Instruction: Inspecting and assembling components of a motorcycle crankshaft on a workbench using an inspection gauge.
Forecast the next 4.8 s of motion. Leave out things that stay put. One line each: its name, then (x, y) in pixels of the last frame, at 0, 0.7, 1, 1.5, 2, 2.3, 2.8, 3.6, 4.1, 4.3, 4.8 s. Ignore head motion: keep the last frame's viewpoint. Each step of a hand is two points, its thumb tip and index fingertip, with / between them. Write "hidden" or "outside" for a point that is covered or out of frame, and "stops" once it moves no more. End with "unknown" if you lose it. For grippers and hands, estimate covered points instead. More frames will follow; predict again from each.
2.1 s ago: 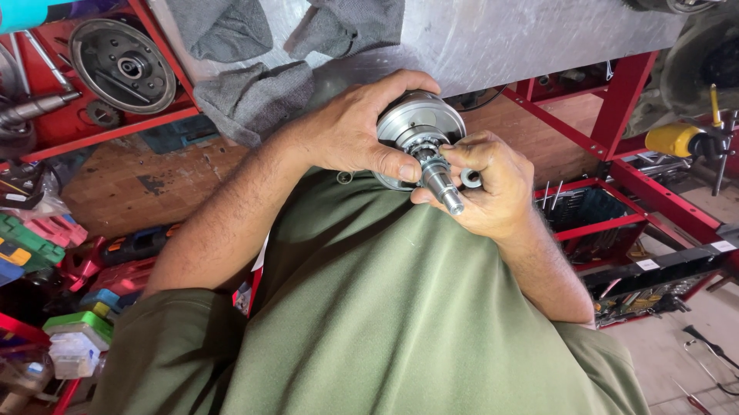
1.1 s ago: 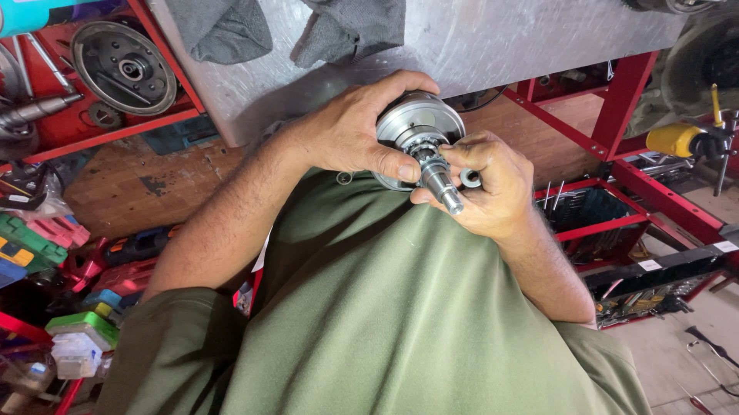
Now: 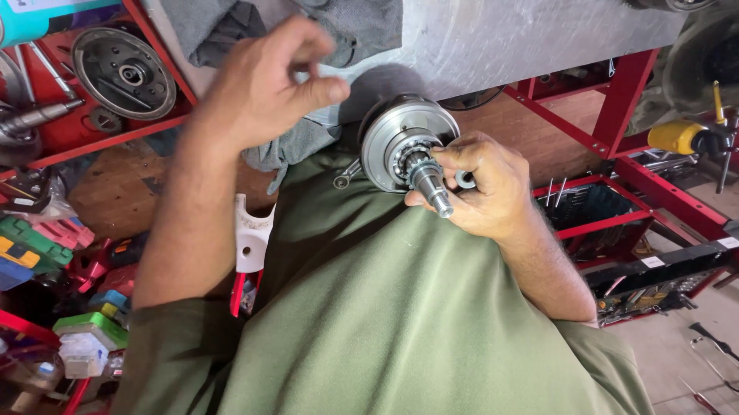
steel crankshaft with bearing: (412, 148) (416, 142) (423, 144) (426, 170) (414, 165) (420, 164) (424, 167) (421, 163) (422, 167) (424, 170) (418, 167)
hollow steel cylindrical pin: (465, 179) (470, 174) (472, 176) (472, 197) (461, 197) (466, 197) (470, 198) (489, 193) (495, 163) (499, 164) (470, 172)
grey cloth rag: (289, 141) (271, 10) outside outside outside hidden hidden hidden hidden hidden hidden
left hand: (349, 87)/(329, 48) (360, 65)/outside (403, 125)/(403, 76) (405, 137)/(409, 105) (394, 128)/(403, 103) (403, 132)/(410, 106) (406, 137)/(411, 112) (403, 138)/(407, 111) (418, 204)/(411, 115) (423, 209)/(414, 117) (415, 206)/(409, 113)
right hand: (409, 200)/(437, 158) (414, 183)/(441, 150) (416, 186)/(443, 150) (418, 206)/(443, 173) (406, 206)/(431, 172) (407, 204)/(438, 171) (415, 208)/(445, 178) (480, 188)/(491, 153) (508, 171)/(516, 137) (503, 180)/(522, 144) (477, 185)/(499, 157)

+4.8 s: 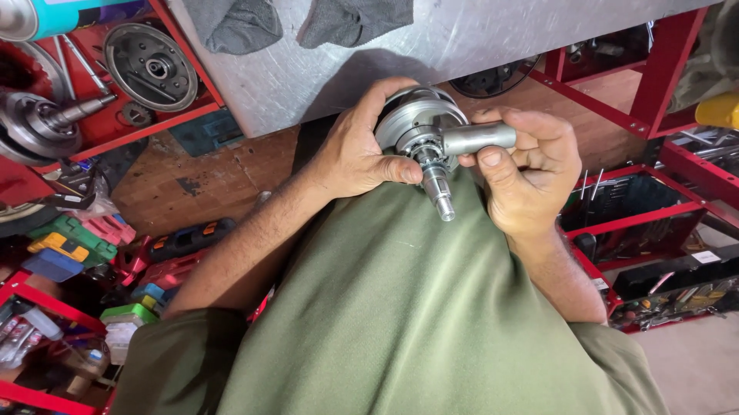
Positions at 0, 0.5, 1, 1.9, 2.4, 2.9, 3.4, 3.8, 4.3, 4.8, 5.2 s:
hollow steel cylindrical pin: (478, 138) (476, 131) (466, 131) (488, 126) (517, 124) (488, 163) stops
left hand: (421, 176)/(414, 83) (418, 169)/(412, 78) (417, 166)/(412, 75) (419, 165)/(414, 75) (421, 159)/(415, 73) (422, 155)/(417, 72) (425, 152)/(417, 72) (425, 153)/(417, 72) stops
right hand: (486, 151)/(510, 120) (485, 143)/(511, 113) (476, 144)/(501, 114) (492, 140)/(519, 112) (532, 122)/(542, 97) (447, 159)/(449, 135) (445, 161)/(449, 136) (445, 160)/(449, 138) (443, 164)/(449, 142) stops

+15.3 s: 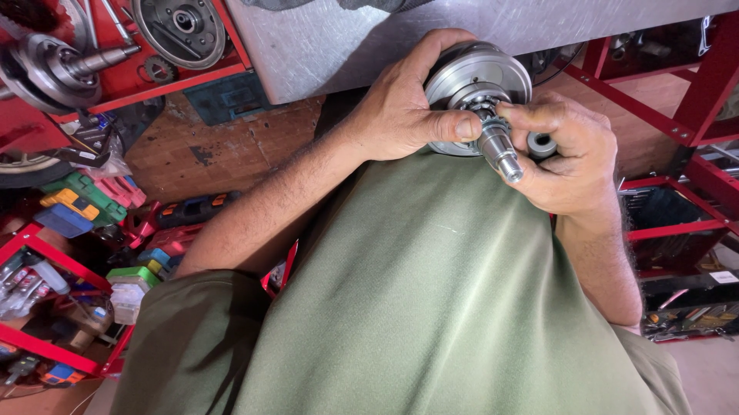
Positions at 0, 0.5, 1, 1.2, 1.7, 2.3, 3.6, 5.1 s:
right hand: (491, 141)/(502, 115) (492, 141)/(503, 115) (492, 142)/(503, 125) (493, 144)/(504, 114) (494, 143)/(488, 109) stops

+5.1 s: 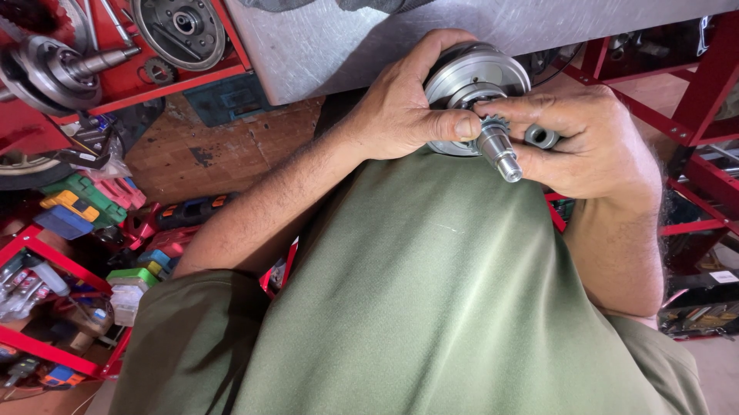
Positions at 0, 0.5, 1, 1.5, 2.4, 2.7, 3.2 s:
hollow steel cylindrical pin: (542, 136) (541, 136) (542, 135) (542, 136) (542, 134) (548, 134) outside
right hand: (491, 144)/(484, 106) (492, 143)/(483, 106) (491, 143)/(483, 106) (494, 140)/(486, 108) (492, 141)/(484, 103) (503, 152)/(490, 103) outside

